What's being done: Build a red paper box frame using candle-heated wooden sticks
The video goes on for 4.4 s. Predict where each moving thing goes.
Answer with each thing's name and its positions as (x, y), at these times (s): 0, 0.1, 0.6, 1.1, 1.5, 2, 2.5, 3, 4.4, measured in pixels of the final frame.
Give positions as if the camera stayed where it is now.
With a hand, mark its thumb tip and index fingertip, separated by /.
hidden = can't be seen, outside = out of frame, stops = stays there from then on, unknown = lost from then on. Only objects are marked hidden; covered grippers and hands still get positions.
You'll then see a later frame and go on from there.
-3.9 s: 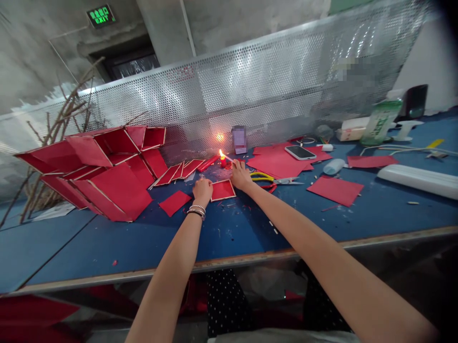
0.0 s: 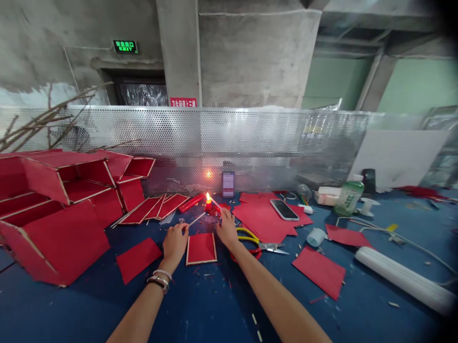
white glue stick: (215, 204) (216, 204) (215, 208) (216, 205) (216, 204) (216, 209) (215, 208) (215, 208) (211, 213)

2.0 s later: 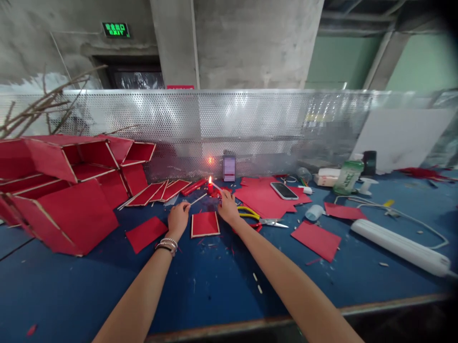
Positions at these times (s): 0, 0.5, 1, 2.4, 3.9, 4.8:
white glue stick: (217, 188) (216, 187) (216, 187) (212, 191) (209, 198) (218, 187)
right hand: (222, 203)/(220, 190) (218, 205)/(218, 191) (221, 203)/(219, 190) (222, 196)/(219, 193) (218, 202)/(217, 202) (223, 197)/(224, 193)

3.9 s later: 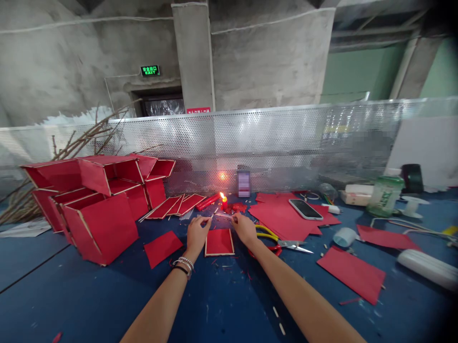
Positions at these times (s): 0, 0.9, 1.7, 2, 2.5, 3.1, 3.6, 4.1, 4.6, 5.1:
white glue stick: (224, 215) (233, 204) (231, 201) (230, 204) (230, 204) (230, 203) (230, 203) (230, 203) (226, 211) (223, 211)
left hand: (210, 219)/(211, 221) (205, 217)/(206, 218) (204, 217)/(204, 219) (203, 217)/(204, 218) (204, 217)/(205, 218) (204, 217)/(205, 218) (204, 218)/(205, 218) (204, 218)/(205, 218) (203, 218)/(203, 219) (201, 217)/(202, 218)
right hand: (233, 219)/(232, 220) (238, 215)/(239, 211) (233, 223)/(235, 209) (234, 226)/(234, 210) (233, 225)/(234, 211) (233, 225)/(234, 211) (233, 225)/(234, 211) (234, 224)/(234, 211) (238, 214)/(236, 212) (233, 216)/(231, 215)

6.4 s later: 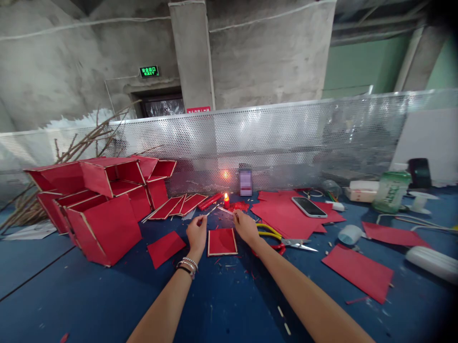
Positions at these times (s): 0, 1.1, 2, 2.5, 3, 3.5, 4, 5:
white glue stick: (225, 211) (248, 202) (248, 202) (249, 202) (249, 202) (247, 202) (230, 209) (226, 210)
thin wooden stick: (210, 212) (216, 214) (220, 225) (220, 227) stops
left hand: (205, 216)/(206, 217) (207, 218)/(208, 218) (210, 225)/(211, 225) (209, 226)/(210, 226) (210, 227)/(211, 227) (210, 229)/(212, 229) stops
right hand: (235, 215)/(234, 216) (250, 209)/(249, 209) (251, 208)/(250, 209) (251, 209)/(250, 209) (251, 208)/(250, 209) (249, 209)/(247, 210) (235, 216)/(233, 219) (234, 218)/(232, 221)

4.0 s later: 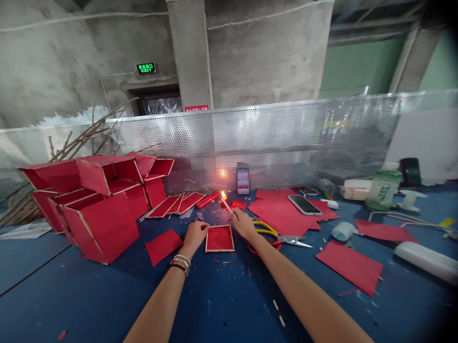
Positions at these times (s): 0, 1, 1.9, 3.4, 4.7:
white glue stick: (228, 207) (223, 208) (223, 208) (223, 211) (233, 198)
red paper square with stick frame: (162, 207) (162, 207) (162, 207) (162, 207) (173, 197)
left hand: (208, 227)/(211, 227) (208, 228)/(209, 228) (210, 230)/(212, 229) (210, 230)/(213, 230) (170, 205)/(172, 202)

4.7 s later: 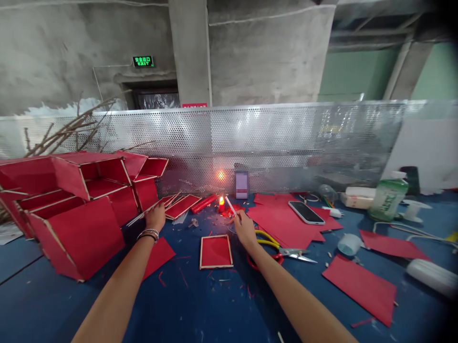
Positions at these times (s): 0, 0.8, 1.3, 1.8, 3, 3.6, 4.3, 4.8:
red paper square with stick frame: (215, 252) (215, 252) (215, 252) (215, 252) (215, 252) (215, 252) (217, 253) (217, 261)
red paper square with stick frame: (164, 203) (179, 209) (182, 208) (191, 216) stops
red paper square with stick frame: (174, 201) (186, 208) (193, 208) (203, 212) stops
red paper square with stick frame: (182, 206) (194, 208) (204, 205) (185, 211) (180, 210) (176, 213) (175, 219) (175, 219)
left hand: (161, 210)/(164, 207) (175, 218)/(170, 208) (174, 209)/(167, 202) (175, 211)/(176, 213) (189, 219)/(189, 218) (184, 224)/(184, 225) (208, 235)/(205, 238) (211, 239)/(216, 235)

